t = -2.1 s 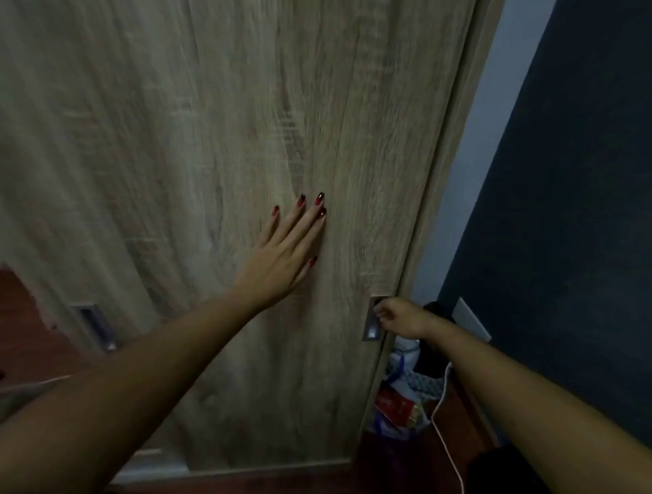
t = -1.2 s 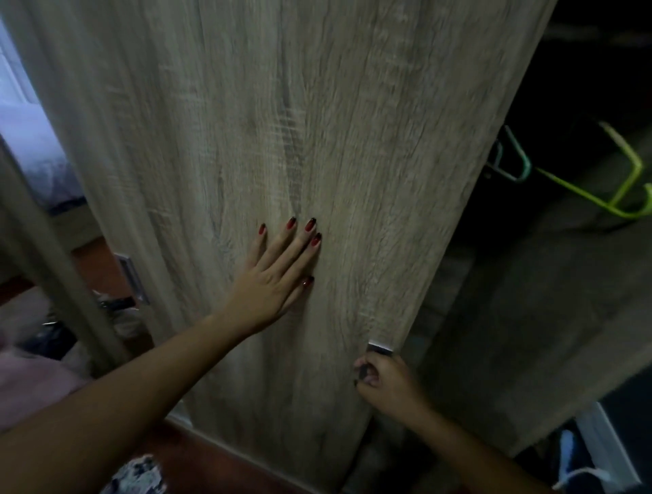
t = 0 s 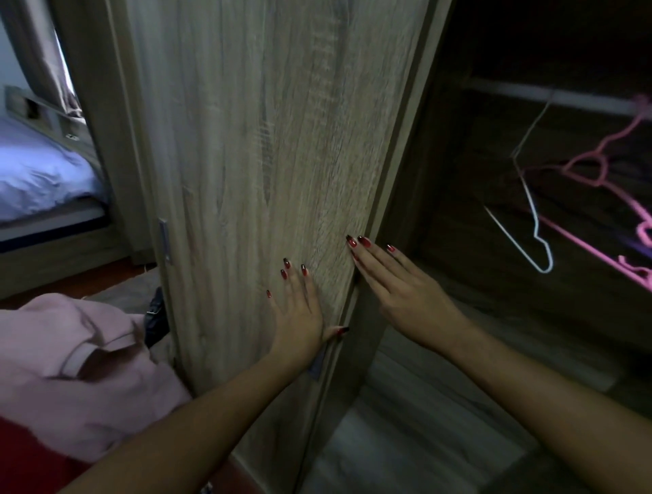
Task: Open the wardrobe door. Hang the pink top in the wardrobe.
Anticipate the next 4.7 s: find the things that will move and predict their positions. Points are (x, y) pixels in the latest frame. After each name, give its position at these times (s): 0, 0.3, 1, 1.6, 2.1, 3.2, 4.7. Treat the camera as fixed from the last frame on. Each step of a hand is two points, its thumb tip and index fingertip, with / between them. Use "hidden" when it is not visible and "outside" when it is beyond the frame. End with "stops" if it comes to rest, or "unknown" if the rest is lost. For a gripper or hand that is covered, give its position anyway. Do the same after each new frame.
wooden sliding wardrobe door: (260, 183) (283, 203) (286, 123) stops
pink polo shirt: (81, 372) (81, 372) (81, 372) (72, 371) (16, 345) (388, 430) (451, 392)
left hand: (348, 327)/(304, 270) (348, 327)/(307, 273) (84, 437)/(23, 409) outside outside (436, 333)/(431, 334) (400, 342)/(409, 336)
right hand: (386, 291)/(360, 255) (385, 295)/(360, 253) (197, 362)/(191, 334) (42, 337)/(55, 327) (19, 179)/outside (471, 339)/(466, 338) (605, 206)/(616, 230)

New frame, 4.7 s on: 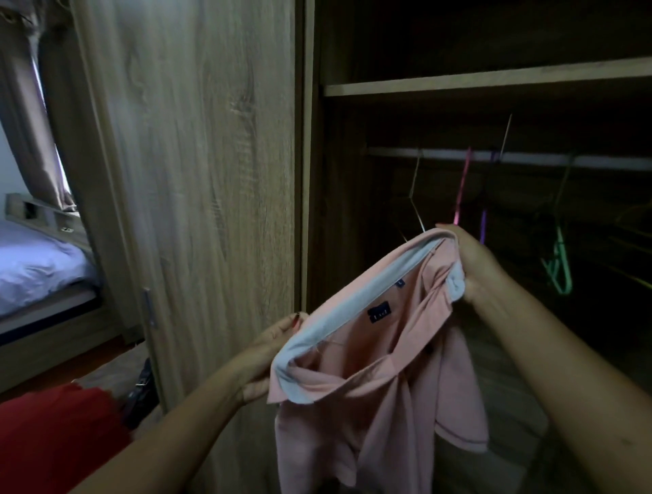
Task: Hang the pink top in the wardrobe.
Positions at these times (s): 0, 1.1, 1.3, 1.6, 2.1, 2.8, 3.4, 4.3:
pink polo shirt: (372, 382) (339, 384) (305, 380) (310, 382) (320, 388) (364, 419) (426, 472) (466, 433)
white wire hanger: (415, 204) (415, 204) (411, 197) (413, 214) (421, 272) (482, 346) (615, 427) outside
left hand: (309, 338)/(321, 336) (316, 296)/(328, 270) (306, 286)/(323, 259) (299, 292)/(314, 255) (316, 300)/(328, 263) (332, 302)/(359, 269) (363, 335)/(401, 316) (354, 288)/(357, 293)
right hand: (430, 224)/(433, 238) (386, 249)/(386, 240) (409, 238)/(428, 214) (426, 228)/(421, 224) (415, 287)/(417, 288) (436, 306)/(443, 333) (429, 323)/(433, 342) (521, 320)/(503, 324)

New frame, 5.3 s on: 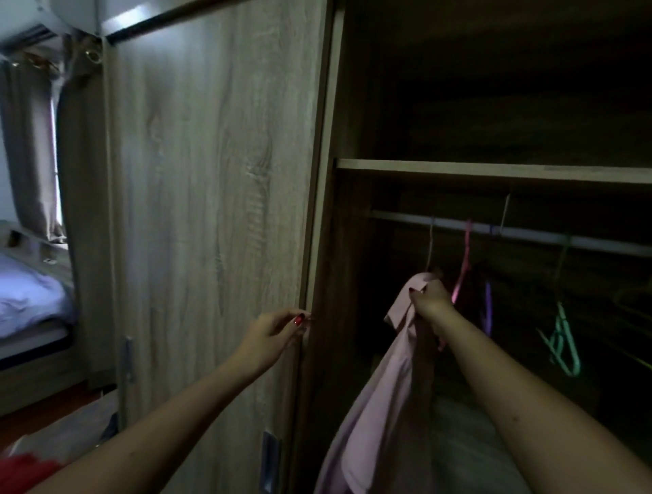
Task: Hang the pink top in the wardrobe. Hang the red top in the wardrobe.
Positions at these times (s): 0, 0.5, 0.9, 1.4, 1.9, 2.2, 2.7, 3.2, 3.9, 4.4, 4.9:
pink polo shirt: (387, 397) (483, 344) stops
red polo shirt with trimmed collar: (22, 472) (22, 472) (22, 472) outside outside outside outside outside (290, 398) (341, 402) (349, 412)
left hand: (297, 320)/(311, 317) (164, 345)/(178, 343) outside outside outside outside outside outside (241, 319)/(258, 271) (327, 319)/(348, 282) (337, 324)/(359, 288)
right hand: (412, 291)/(421, 291) (239, 318)/(242, 327) (12, 431)/(7, 442) outside outside outside outside (41, 339)/(31, 355) (388, 280)/(387, 269) (452, 297)/(467, 280) (460, 313)/(474, 289)

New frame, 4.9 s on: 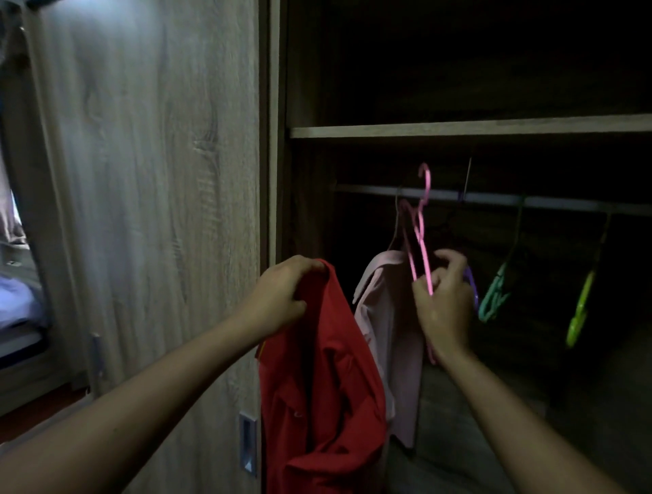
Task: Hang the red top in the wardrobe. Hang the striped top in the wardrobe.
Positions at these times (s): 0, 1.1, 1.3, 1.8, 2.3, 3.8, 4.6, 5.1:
pink polo shirt: (392, 341) (392, 341) (392, 341) (392, 341) (392, 341) (346, 319) (336, 351) (370, 351)
red polo shirt with trimmed collar: (321, 387) (327, 421) (340, 443) (366, 450) (340, 445) (483, 428) (403, 371) (434, 351)
white wire hanger: (395, 229) (395, 229) (395, 229) (395, 229) (395, 229) (369, 227) (370, 226) hidden
pink plastic hanger: (421, 250) (369, 338) (367, 361) (385, 342) (358, 355) (429, 313) (414, 228) hidden
left hand: (298, 301)/(320, 262) (247, 302)/(294, 280) (270, 316)/(322, 291) (317, 337)/(308, 341) (278, 340)/(281, 341) (315, 286)/(316, 286) (307, 316)/(324, 302) (159, 357)/(173, 347)
right hand: (424, 280)/(437, 255) (409, 364)/(400, 371) (396, 360)/(388, 367) (403, 325)/(402, 339) (440, 357)/(449, 371) (503, 343)/(508, 359) (405, 265)/(412, 267) (216, 297)/(208, 289)

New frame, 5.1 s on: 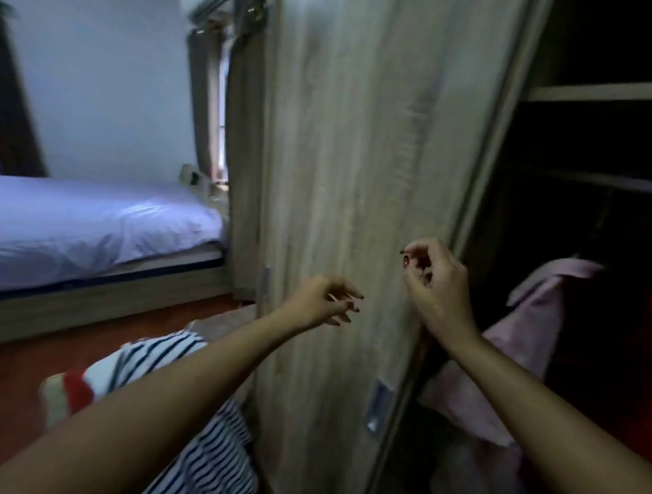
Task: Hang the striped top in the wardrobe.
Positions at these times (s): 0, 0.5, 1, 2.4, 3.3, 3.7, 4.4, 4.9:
white and navy striped polo shirt: (188, 428) (148, 407) (137, 401) (140, 411) (367, 392) (515, 442) (562, 460) outside
left hand: (334, 304)/(345, 299) (109, 348)/(97, 367) (127, 341)/(129, 349) (129, 394)/(120, 386) (308, 279)/(342, 264) (459, 322)/(486, 283) (535, 330)/(567, 300) (556, 359)/(579, 327)
right hand: (399, 265)/(394, 255) (188, 329)/(186, 331) (175, 338)/(180, 332) (171, 317)/(171, 310) (498, 376)/(494, 366) outside outside outside

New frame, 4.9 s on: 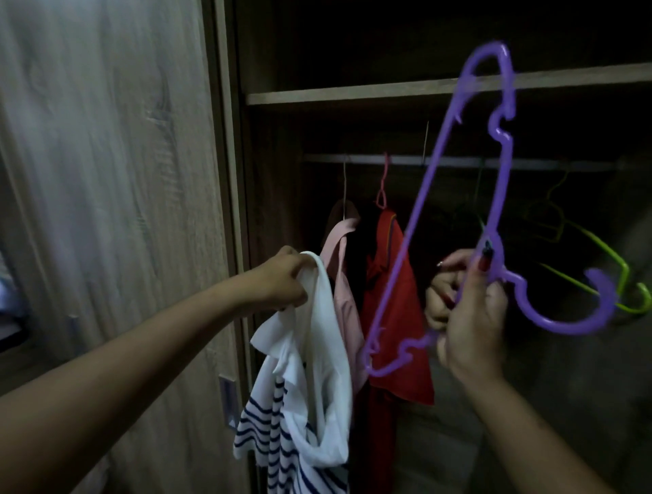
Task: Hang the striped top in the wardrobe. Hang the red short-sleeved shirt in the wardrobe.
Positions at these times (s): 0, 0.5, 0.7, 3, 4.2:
pink polo shirt: (344, 295) (344, 295) (344, 295) (321, 336) (264, 311)
red polo shirt with trimmed collar: (392, 316) (392, 316) (392, 316) (353, 275) (314, 343)
white and navy striped polo shirt: (301, 387) (318, 395) (341, 416) (500, 338) hidden
purple plastic hanger: (464, 229) (349, 326) (357, 336) (458, 219) hidden
left hand: (302, 296)/(317, 267) (245, 282)/(281, 260) (268, 301)/(309, 281) (308, 271)/(319, 269) (64, 354)/(78, 339)
right hand: (477, 254)/(447, 270) (377, 350)/(391, 375) (365, 342)/(389, 360) (504, 210)/(503, 227) (142, 298)/(140, 294)

